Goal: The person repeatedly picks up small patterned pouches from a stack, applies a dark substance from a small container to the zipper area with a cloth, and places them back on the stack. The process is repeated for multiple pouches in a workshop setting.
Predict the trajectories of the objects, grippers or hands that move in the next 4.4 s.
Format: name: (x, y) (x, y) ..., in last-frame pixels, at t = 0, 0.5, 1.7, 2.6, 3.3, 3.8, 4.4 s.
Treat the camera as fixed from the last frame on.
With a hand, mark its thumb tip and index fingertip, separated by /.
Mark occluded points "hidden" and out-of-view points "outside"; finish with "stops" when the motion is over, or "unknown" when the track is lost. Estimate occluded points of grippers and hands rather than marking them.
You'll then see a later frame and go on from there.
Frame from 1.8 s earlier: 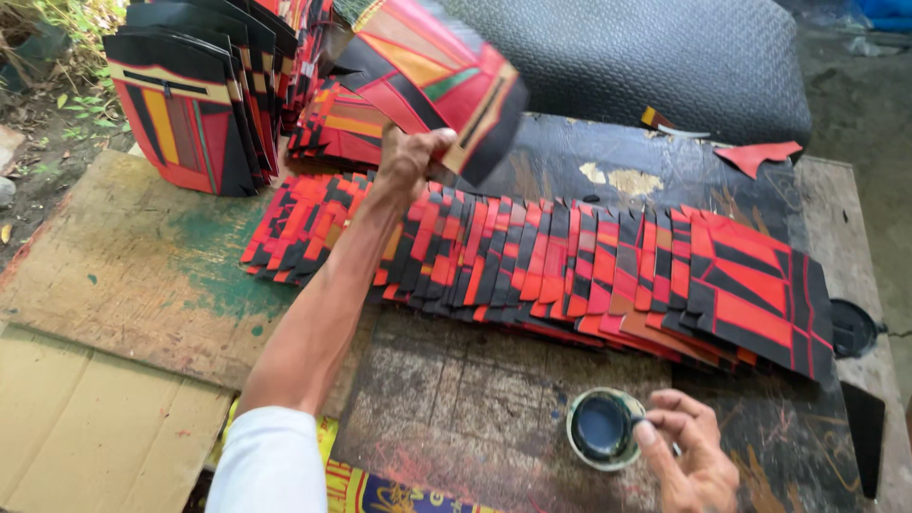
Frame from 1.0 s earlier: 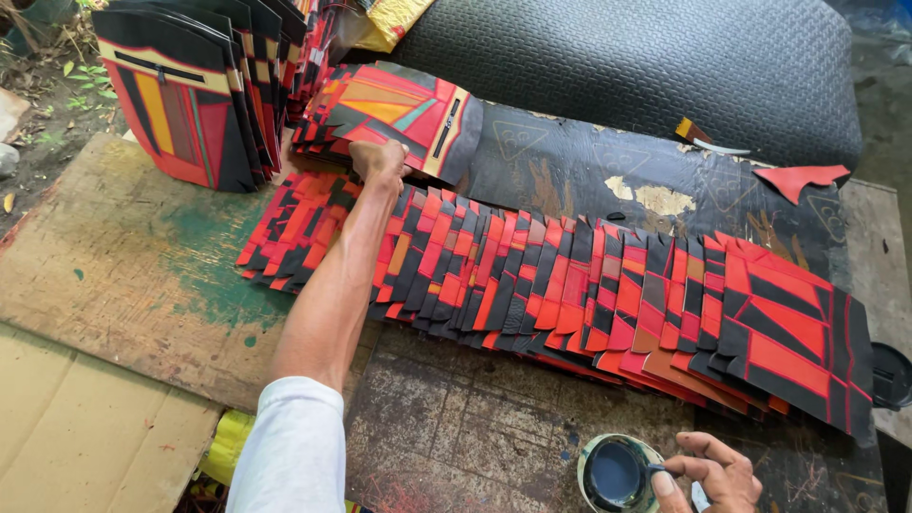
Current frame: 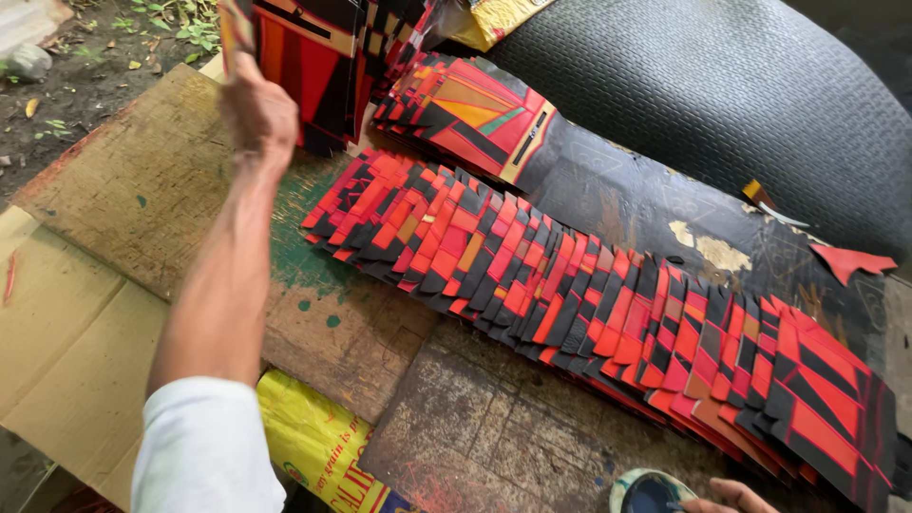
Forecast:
patchwork zipper pouch panel with yellow, brown and green stripes: (239, 50) (455, 315) (491, 376) (552, 391) (587, 409) (585, 404) (584, 434)
small dark dye applicator cloth: (660, 509) (664, 505) (663, 511) (653, 500) outside outside (652, 508)
left hand: (259, 70)/(248, 36) (406, 337)/(395, 292) (466, 417)/(471, 396) (518, 432)/(527, 429) (549, 447)/(559, 432) (548, 439)/(564, 442) (538, 471)/(552, 465)

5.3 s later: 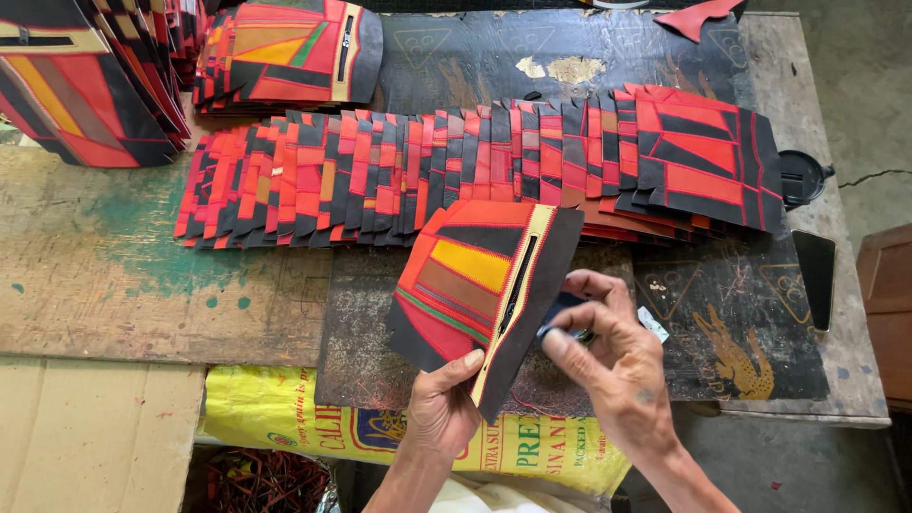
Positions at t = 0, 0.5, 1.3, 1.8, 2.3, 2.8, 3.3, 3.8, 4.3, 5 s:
patchwork zipper pouch panel with yellow, brown and green stripes: (482, 296) (484, 310) (485, 314) (485, 317) (487, 316) (490, 313) (487, 310) (492, 311) (491, 300) (486, 293)
small dark dye applicator cloth: (544, 333) (587, 274) (592, 265) (597, 258) (602, 259) (586, 284) (569, 310) (606, 255) (572, 313) (558, 326)
left hand: (471, 355)/(491, 339) (470, 371)/(473, 329) (470, 376)/(472, 330) (469, 376)/(471, 328) (470, 375)/(473, 330) (473, 371)/(478, 331) (473, 368)/(483, 341) (476, 372)/(479, 329) (480, 359)/(485, 327) (482, 352)/(489, 318)
right hand: (553, 338)/(554, 332) (598, 280)/(586, 275) (601, 272)/(581, 256) (612, 261)/(589, 247) (621, 261)/(603, 246) (595, 296)/(582, 286) (582, 312)/(576, 310) (621, 265)/(607, 250) (576, 324)/(572, 322) (564, 336)/(565, 332)

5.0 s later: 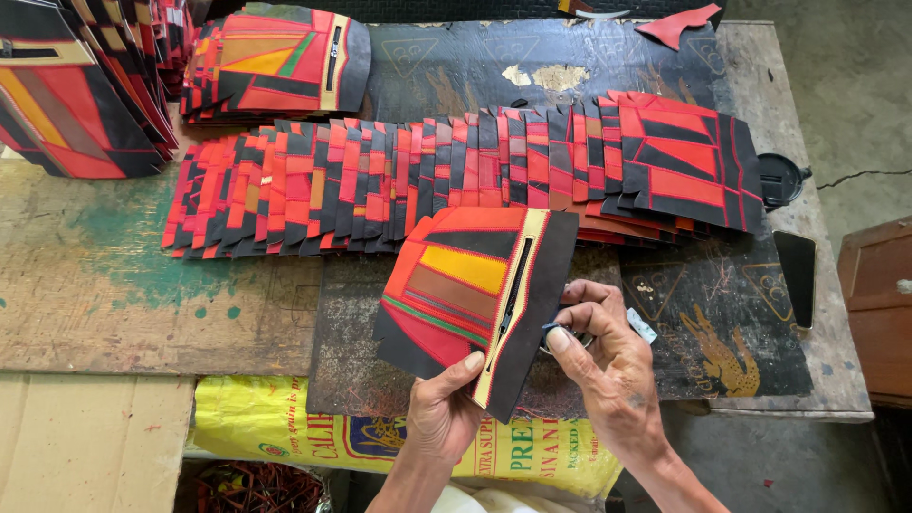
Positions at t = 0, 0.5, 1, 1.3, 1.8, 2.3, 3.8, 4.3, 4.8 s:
patchwork zipper pouch panel with yellow, brown and green stripes: (476, 299) (480, 314) (464, 293) (465, 288) (233, 3) (289, 38) (299, 69) stops
patchwork zipper pouch panel with green, white and yellow stripes: (63, 94) (63, 94) (63, 94) (63, 94) (63, 94) (63, 94) (63, 94) (63, 94) (16, 96)
small dark dye applicator cloth: (547, 331) (588, 271) (563, 300) (543, 325) (593, 320) (605, 334) hidden hidden hidden
left hand: (473, 358)/(480, 324) (467, 375)/(469, 334) (457, 355)/(466, 340) (463, 345)/(469, 333) (307, 68)/(276, 47) (334, 58)/(325, 50) (149, 146)/(131, 139) (164, 105)/(74, 87) (69, 174)/(10, 134)
right hand: (553, 340)/(554, 336) (598, 281)/(592, 274) (579, 311)/(571, 306) (548, 337)/(543, 334) (602, 331)/(605, 325) (611, 330)/(618, 330) (543, 324)/(535, 311) unknown

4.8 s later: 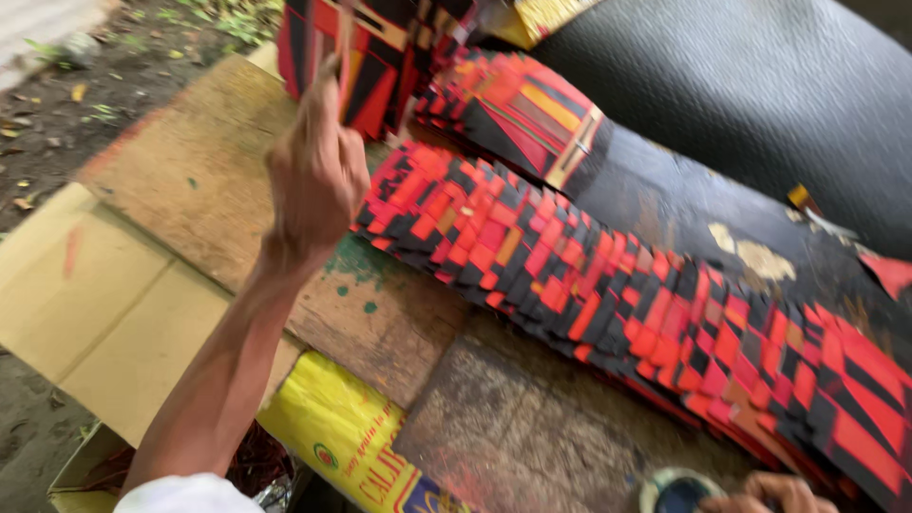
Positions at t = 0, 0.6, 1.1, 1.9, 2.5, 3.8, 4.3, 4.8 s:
patchwork zipper pouch panel with green, white and yellow stripes: (342, 57) (484, 286) (492, 284) (487, 340) (553, 428) (563, 446) (577, 445) (578, 449)
small dark dye applicator cloth: hidden outside (683, 508) (689, 509) (736, 500) (731, 509) outside (757, 504)
left hand: (337, 136)/(327, 89) (428, 331)/(382, 295) (458, 331)/(445, 302) (501, 408)/(505, 381) (520, 493)/(539, 474) (526, 506)/(541, 481) outside/(557, 463) outside/(557, 463)
right hand: (702, 512)/(717, 504) outside outside/(688, 512) outside/(688, 511) outside/(738, 508) outside outside outside/(759, 506)

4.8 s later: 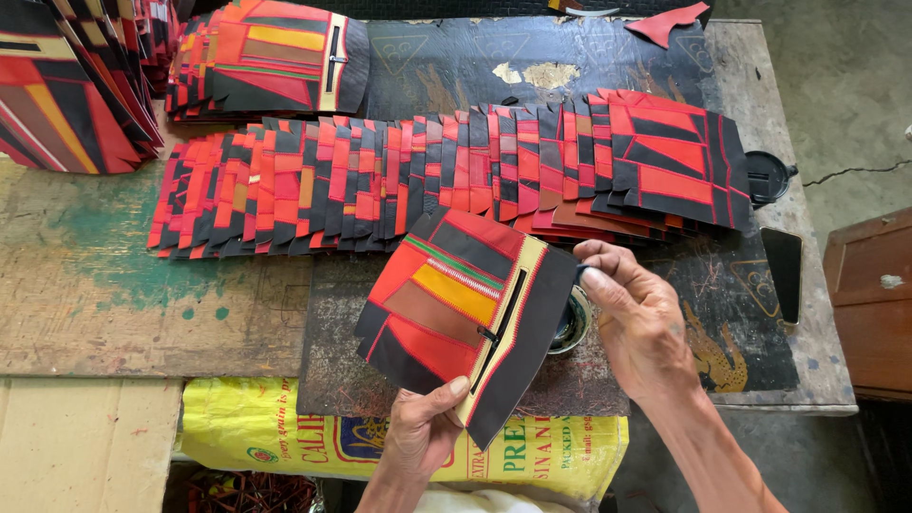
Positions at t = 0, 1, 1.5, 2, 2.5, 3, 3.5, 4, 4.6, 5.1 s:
patchwork zipper pouch panel with green, white and yellow stripes: (466, 316) (457, 292) (464, 284) (459, 260) (455, 253) (448, 248) (449, 246) (457, 255) (466, 271) (454, 258)
small dark dye applicator cloth: (581, 271) (542, 324) (570, 283) (547, 316) (543, 321) (532, 337) (524, 348) (542, 314) (554, 294) (516, 371)
left hand: (455, 381)/(456, 338) (460, 359)/(467, 353) (470, 355)/(478, 350) (475, 333)/(481, 327) (477, 321)/(481, 316) (471, 314)/(478, 309) (472, 312)/(478, 308) (475, 318)/(481, 313) (474, 336)/(484, 330) (467, 325)/(476, 319)
right hand: (593, 280)/(584, 271) (551, 326)/(545, 323) (575, 298)/(569, 293) (553, 326)/(550, 321) (547, 336)/(546, 331) (538, 346)/(542, 341) (530, 359)/(536, 351) (543, 328)/(543, 327) (557, 310)/(555, 304) (528, 377)/(531, 368)

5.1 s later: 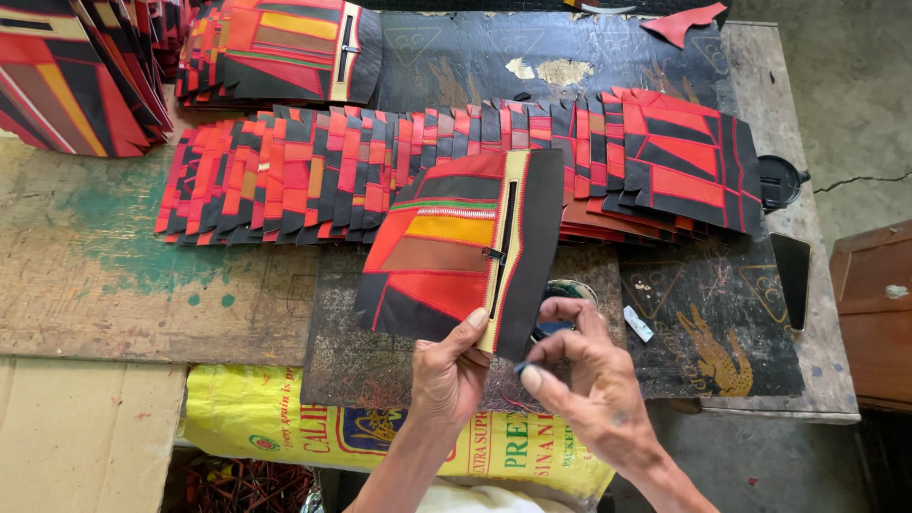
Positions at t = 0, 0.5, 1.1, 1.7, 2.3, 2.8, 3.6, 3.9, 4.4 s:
patchwork zipper pouch panel with green, white and yellow stripes: (463, 254) (493, 292) (495, 294) (482, 267) (446, 62) (299, 25) (288, 40) stops
patchwork zipper pouch panel with white, brown and orange stripes: (54, 77) (54, 77) (54, 77) (54, 77) (54, 77) (54, 77) (54, 77) (54, 77) outside
small dark dye applicator cloth: (522, 369) (617, 248) (624, 251) (557, 329) (585, 328) (585, 336) hidden hidden hidden
left hand: (472, 321)/(482, 316) (470, 358)/(480, 330) (469, 358)/(482, 350) (481, 329)/(489, 326) (458, 178)/(446, 154) (347, 51)/(345, 56) (227, 90)/(207, 84) (129, 77)/(45, 62) (19, 85)/outside
right hand: (533, 375)/(537, 366) (631, 257)/(620, 232) (636, 262)/(630, 251) (566, 335)/(562, 329) (588, 337)/(591, 329) (588, 334)/(594, 333) unknown

